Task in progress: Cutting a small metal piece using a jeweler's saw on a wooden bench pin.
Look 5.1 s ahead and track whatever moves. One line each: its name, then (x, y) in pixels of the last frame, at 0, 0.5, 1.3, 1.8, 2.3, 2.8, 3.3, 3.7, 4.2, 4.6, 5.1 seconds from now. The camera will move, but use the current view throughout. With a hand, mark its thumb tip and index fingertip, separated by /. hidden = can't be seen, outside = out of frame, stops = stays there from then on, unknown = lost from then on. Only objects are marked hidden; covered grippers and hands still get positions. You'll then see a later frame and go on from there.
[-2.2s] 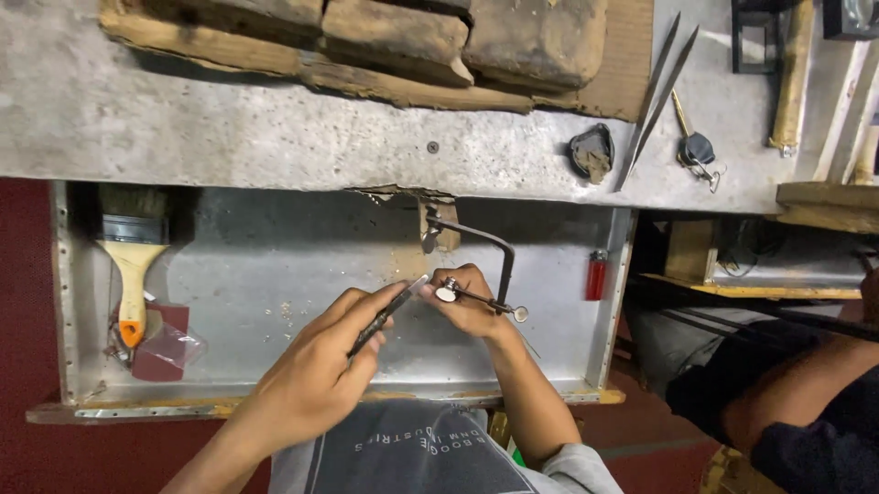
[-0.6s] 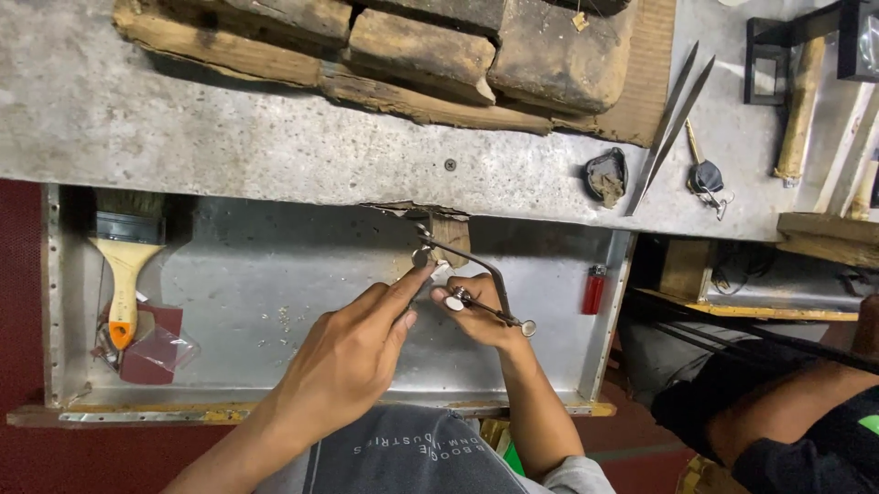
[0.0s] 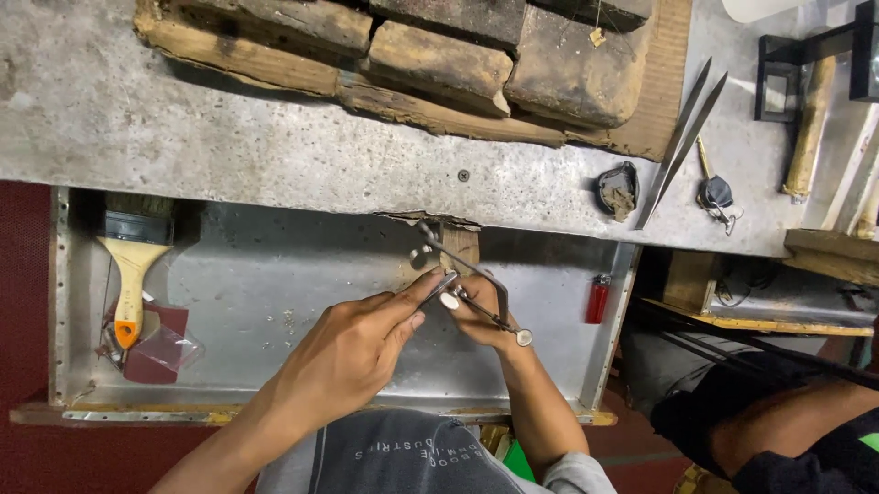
jeweler's saw: (477, 279) (472, 278) (466, 286) (463, 280) (462, 297) (454, 303) (472, 288) stops
dark-handled metal pliers: (430, 295) (429, 293) (431, 295) (431, 291) (428, 294) (432, 292) (421, 308) (419, 313) (422, 306) (430, 296) (431, 294)
left hand: (414, 326)/(437, 271) (413, 321)/(437, 267) (412, 322)/(440, 267) (412, 319)/(439, 265) (413, 320)/(437, 267) (408, 321)/(435, 270) (408, 337)/(429, 282) (406, 340)/(428, 293) (417, 332)/(432, 283) (414, 330)/(435, 270) (412, 329)/(433, 270)
right hand: (443, 289)/(447, 300) (441, 287)/(445, 290) (446, 284)/(440, 295) (437, 276)/(427, 279) (447, 287)/(459, 308) (458, 298)/(461, 310) (443, 287)/(437, 293) (443, 290)/(456, 309) (443, 287)/(457, 306) (450, 286)/(439, 286) (448, 286)/(446, 296)

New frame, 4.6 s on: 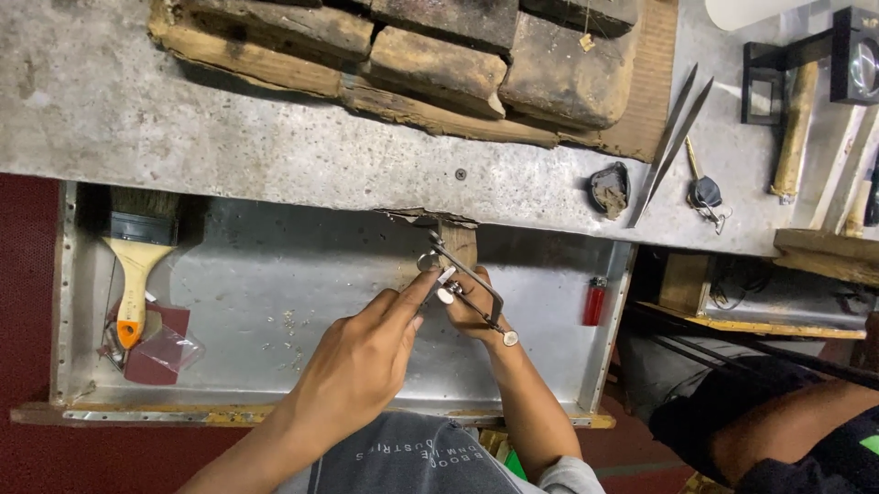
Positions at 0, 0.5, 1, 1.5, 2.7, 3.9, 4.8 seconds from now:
jeweler's saw: (471, 287) (472, 287) (451, 293) (446, 302) (474, 296) (439, 296) (447, 305)
right hand: (450, 288)/(439, 288) (447, 288)/(445, 298) (446, 280)/(451, 301) (445, 289)/(454, 306) (447, 292)/(481, 312) (443, 283)/(460, 300) (448, 297)/(459, 316)

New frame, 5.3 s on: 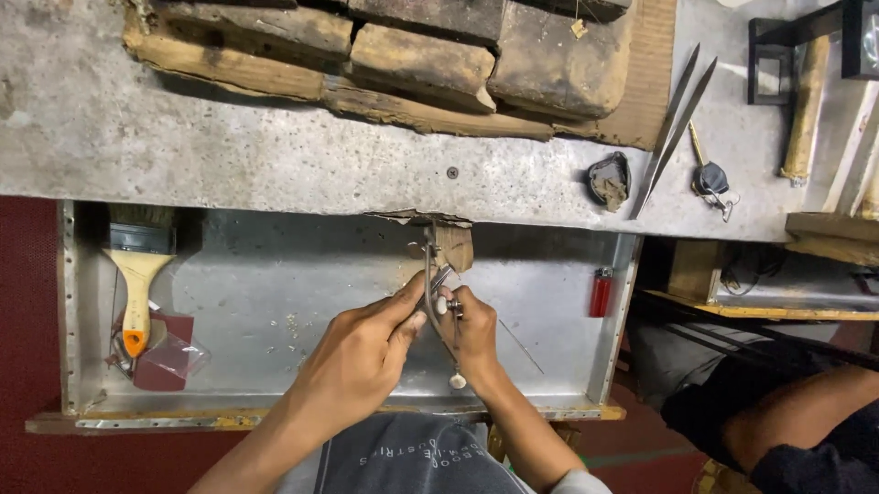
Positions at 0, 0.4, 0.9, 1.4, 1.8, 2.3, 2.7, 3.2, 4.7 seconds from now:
jeweler's saw: (437, 306) (441, 291) (489, 262) (496, 260) (497, 266) (496, 263) (484, 282) (473, 283) (481, 287)
dark-handled metal pliers: (426, 294) (422, 304) (398, 301) (406, 292) (410, 289) (424, 280) (424, 279) (427, 280) (412, 288)
left hand: (417, 322)/(430, 267) (414, 329)/(433, 270) (392, 322)/(411, 281) (404, 313)/(428, 272) (403, 296)/(429, 272) (403, 296)/(431, 274) (396, 298)/(428, 278) (398, 303)/(433, 279) (397, 309)/(425, 260)
right hand: (450, 300)/(452, 310) (439, 288)/(445, 295) (424, 304)/(460, 318) (424, 299)/(417, 307) (424, 294)/(455, 314) (422, 290)/(459, 310) (435, 290)/(456, 313) (438, 279)/(447, 296) (438, 287)/(475, 310)

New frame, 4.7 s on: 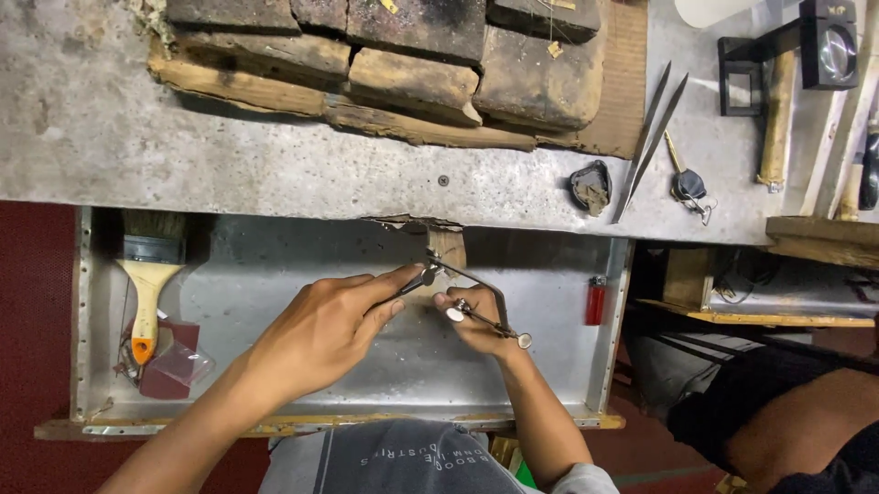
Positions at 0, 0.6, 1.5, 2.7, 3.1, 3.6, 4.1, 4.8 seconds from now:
jeweler's saw: (477, 292) (478, 292) (452, 291) (459, 313) (458, 319) (459, 316) (449, 307) (452, 314)
right hand: (435, 292)/(471, 314) (436, 294)/(469, 316) (443, 289)/(457, 308) (451, 302)/(457, 320) (452, 301)/(461, 326) (450, 301)/(456, 319) (447, 299)/(453, 315) (443, 299)/(450, 313)

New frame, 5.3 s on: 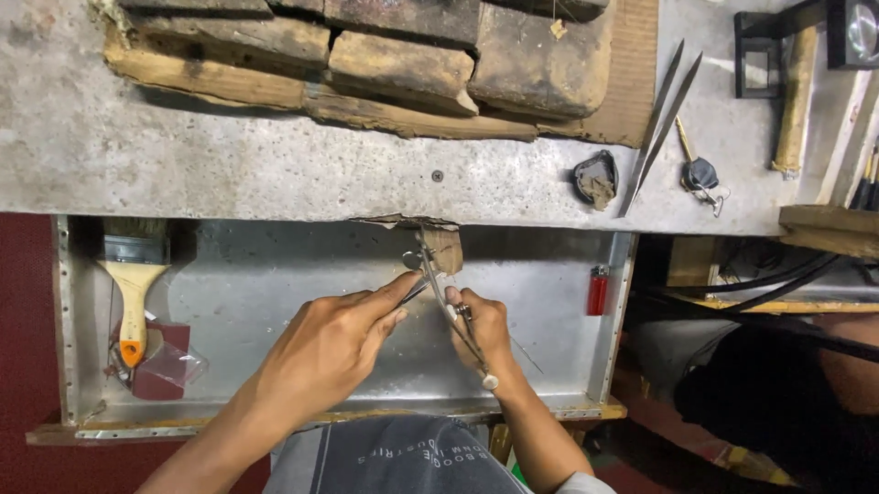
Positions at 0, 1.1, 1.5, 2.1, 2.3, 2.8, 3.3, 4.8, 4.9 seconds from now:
jeweler's saw: (449, 310) (462, 298) (462, 295) (464, 292) (463, 293) (461, 294) (461, 294) (454, 304) (454, 304)
dark-handled metal pliers: (412, 294) (392, 306) (391, 306) (390, 304) (389, 304) (396, 306) (402, 307) (413, 301) (412, 300)
left hand: (391, 324)/(419, 272) (373, 336)/(408, 280) (372, 335)/(404, 280) (380, 325)/(406, 276) (386, 321)/(407, 273) (390, 328)/(416, 276) (397, 329)/(422, 276) stops
right hand: (449, 294)/(460, 320) (436, 298)/(457, 318) (428, 300)/(451, 323) (431, 296)/(449, 317) (434, 294)/(453, 315) (437, 290)/(450, 311) (438, 290)/(449, 310) (448, 290)/(459, 309) (448, 293)/(459, 308)

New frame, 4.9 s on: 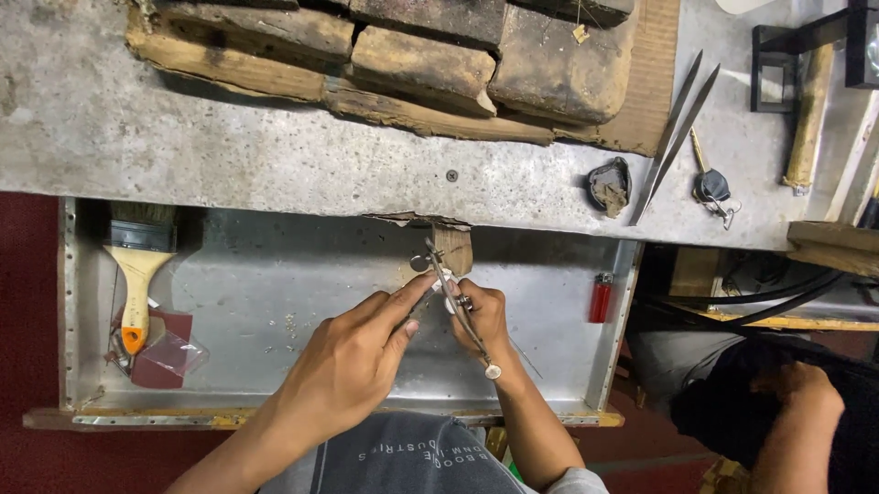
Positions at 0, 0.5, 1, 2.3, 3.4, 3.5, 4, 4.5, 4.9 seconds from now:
jeweler's saw: (459, 305) (454, 309) (456, 306) (446, 290) (448, 298) (454, 308) (466, 302) (457, 308) (458, 305)
right hand: (453, 293)/(464, 309) (450, 293)/(459, 309) (451, 291)/(464, 312) (455, 293)/(453, 294) (451, 291)/(454, 304) (451, 297)/(460, 322) (450, 296)/(452, 312) (455, 293)/(467, 317) (454, 297)/(458, 314)

